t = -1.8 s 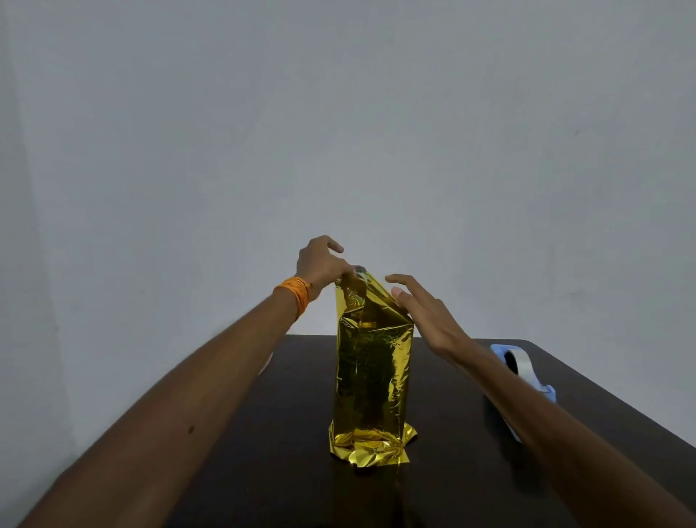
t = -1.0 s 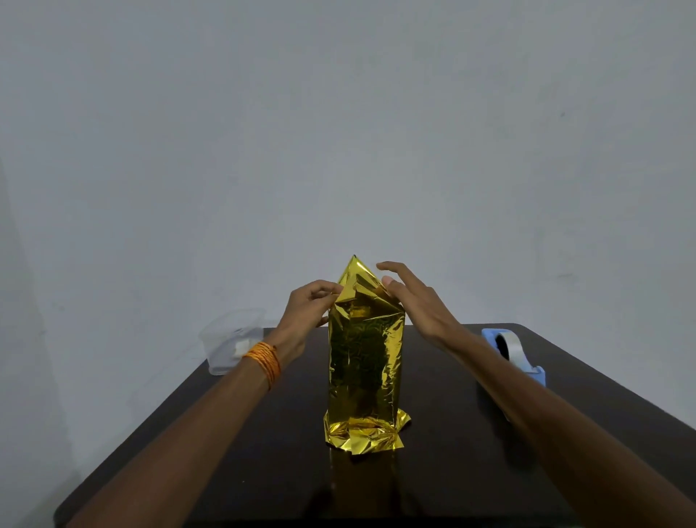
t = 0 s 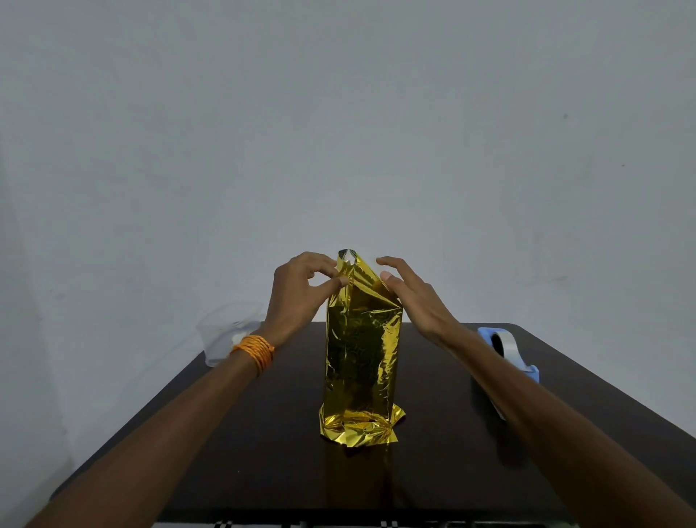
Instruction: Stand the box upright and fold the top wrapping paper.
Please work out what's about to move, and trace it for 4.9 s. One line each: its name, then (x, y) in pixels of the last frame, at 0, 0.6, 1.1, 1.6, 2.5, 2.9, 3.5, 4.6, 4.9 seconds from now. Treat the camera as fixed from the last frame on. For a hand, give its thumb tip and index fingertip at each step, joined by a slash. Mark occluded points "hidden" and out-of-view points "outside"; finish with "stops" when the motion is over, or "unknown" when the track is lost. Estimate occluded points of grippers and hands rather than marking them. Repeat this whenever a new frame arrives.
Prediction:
left hand: (346, 275)/(340, 276) (347, 277)/(348, 273) (331, 293)/(337, 288) (332, 288)/(343, 295) (333, 292)/(343, 292) (342, 287)/(348, 292) (345, 293)/(360, 296) (368, 288)/(368, 292) (354, 293)/(365, 288)
right hand: (387, 270)/(377, 259) (387, 270)/(378, 260) (385, 269)/(375, 260) (380, 259)/(380, 245) (381, 239)/(390, 221) (386, 285)/(388, 257) (386, 292)/(386, 254) (372, 307)/(374, 251) (398, 273)/(399, 244)

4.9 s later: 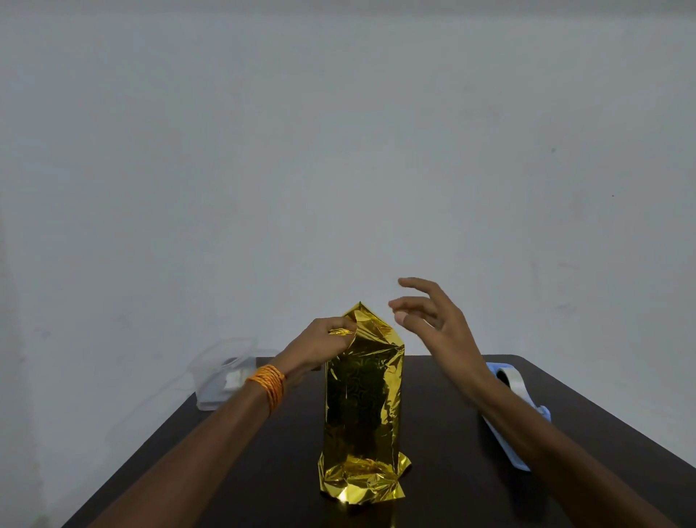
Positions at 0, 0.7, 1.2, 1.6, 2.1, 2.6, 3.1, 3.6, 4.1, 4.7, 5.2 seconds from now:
left hand: (352, 334)/(364, 328) (351, 337)/(370, 331) (356, 337)/(372, 326) (353, 335)/(366, 326) (350, 335)/(364, 327) (351, 336)/(363, 333) (347, 308)/(355, 307) (361, 344)/(357, 335) (364, 302)/(360, 300) (356, 295)/(354, 303) (389, 251)/(385, 260)
right hand: (398, 314)/(399, 284) (381, 321)/(375, 289) (373, 322)/(361, 292) (370, 329)/(355, 299) (369, 323)/(380, 298) (372, 332)/(377, 320) (385, 325)/(389, 323) (399, 332)/(399, 321) (373, 330)/(373, 326) (378, 321)/(377, 325) (440, 304)/(426, 317)

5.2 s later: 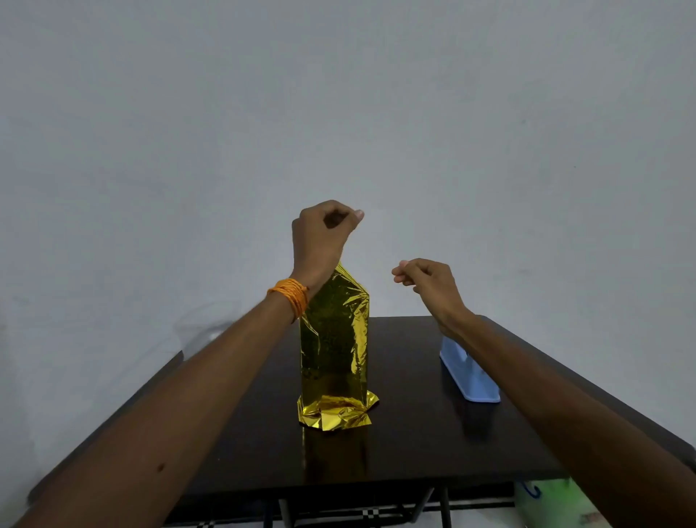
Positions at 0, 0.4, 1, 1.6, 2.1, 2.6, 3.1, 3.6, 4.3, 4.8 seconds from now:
piece of clear tape: hidden hidden hidden (477, 338) (482, 358) (493, 355) (428, 277) (338, 234) (334, 227) (337, 227)
left hand: (358, 211)/(355, 219) (444, 289)/(445, 291) (487, 370)/(471, 365) (487, 369)/(468, 360) (488, 371)/(469, 364) (479, 387)/(467, 359) (402, 252)/(410, 243) (303, 264)/(306, 256) (327, 267)/(324, 266) (326, 263)/(320, 254)
right hand: (405, 260)/(394, 273) (476, 298)/(472, 304) (482, 346)/(484, 353) (476, 336)/(486, 345) (484, 358)/(492, 370) (496, 351)/(499, 367) (437, 277)/(426, 278) (324, 268)/(335, 236) (325, 254)/(332, 232) (325, 252)/(336, 231)

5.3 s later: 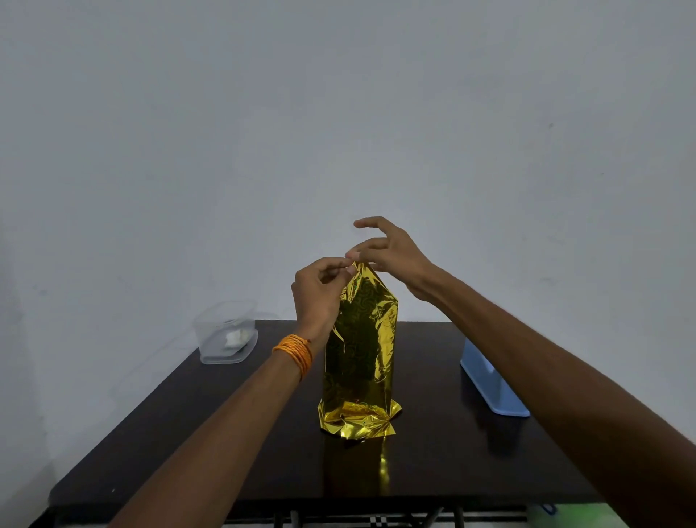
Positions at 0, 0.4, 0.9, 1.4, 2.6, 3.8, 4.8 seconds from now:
piece of clear tape: (357, 224) (359, 226) (358, 232) (354, 243) (384, 266) (388, 270) (382, 245)
left hand: (352, 265)/(349, 258) (348, 265)/(348, 262) (341, 275)/(339, 271) (346, 283)/(341, 269) (346, 285)/(348, 290) (356, 289)/(358, 287) (359, 291)/(354, 291)
right hand: (353, 255)/(355, 227) (356, 258)/(359, 229) (350, 263)/(357, 235) (344, 271)/(352, 245) (359, 292)/(378, 267) (361, 298)/(380, 272) (388, 280)/(383, 250)

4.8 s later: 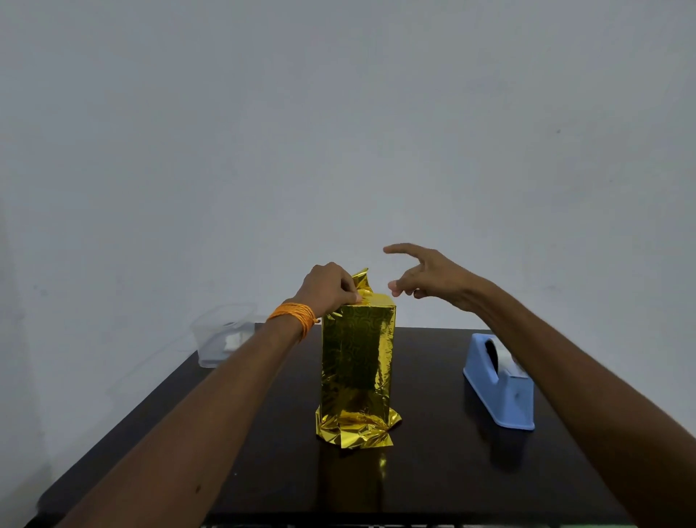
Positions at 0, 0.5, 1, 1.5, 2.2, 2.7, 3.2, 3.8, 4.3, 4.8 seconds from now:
piece of clear tape: (385, 250) (358, 257) (358, 265) (377, 272) hidden hidden hidden hidden hidden hidden
piece of clear tape: hidden hidden hidden hidden hidden hidden hidden hidden (517, 360) (517, 384)
left hand: (360, 297)/(355, 297) (359, 296)/(355, 295) (357, 294)/(355, 296) (357, 295)/(355, 296) (357, 295)/(355, 297) (356, 281)/(359, 283) (462, 317)/(467, 318) (518, 395)/(499, 391) (519, 394)/(498, 381) (520, 394)/(499, 383)
right hand: (391, 286)/(386, 256) (368, 286)/(358, 260) (369, 299)/(358, 269) (372, 295)/(379, 273) (377, 296)/(379, 304) (430, 298)/(429, 304) (521, 343)/(530, 355) (515, 373)/(524, 376) (516, 357)/(527, 366) (521, 386)/(527, 401)

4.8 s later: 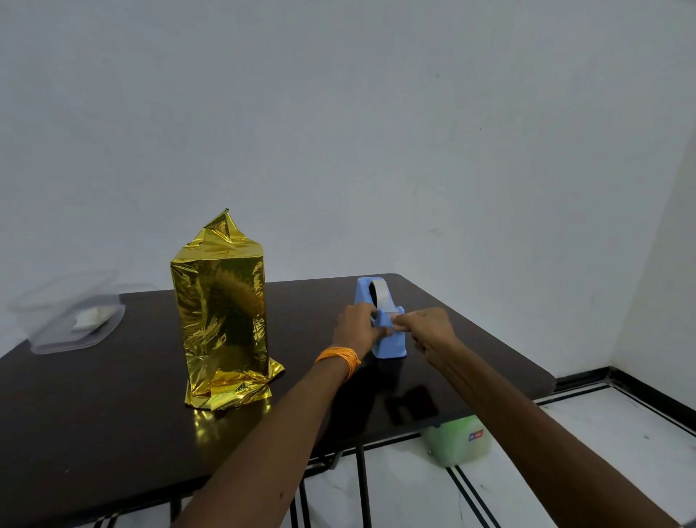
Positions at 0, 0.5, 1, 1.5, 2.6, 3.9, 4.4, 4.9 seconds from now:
piece of clear tape: (390, 319) (404, 318) (345, 287) (243, 229) (209, 250) hidden hidden hidden
left hand: (393, 327)/(377, 320) (364, 329)/(366, 314) (342, 279)/(339, 282) (243, 220)/(239, 225) (210, 247)/(197, 244) (209, 248)/(206, 251) (197, 237)/(205, 252) (185, 244)/(202, 254)
right hand: (394, 320)/(399, 332) (410, 311)/(405, 333) (365, 261)/(342, 290) (291, 237)/(296, 249) (235, 247)/(250, 251) (237, 248)/(251, 253) (238, 247)/(252, 253) (269, 217)/(274, 219)

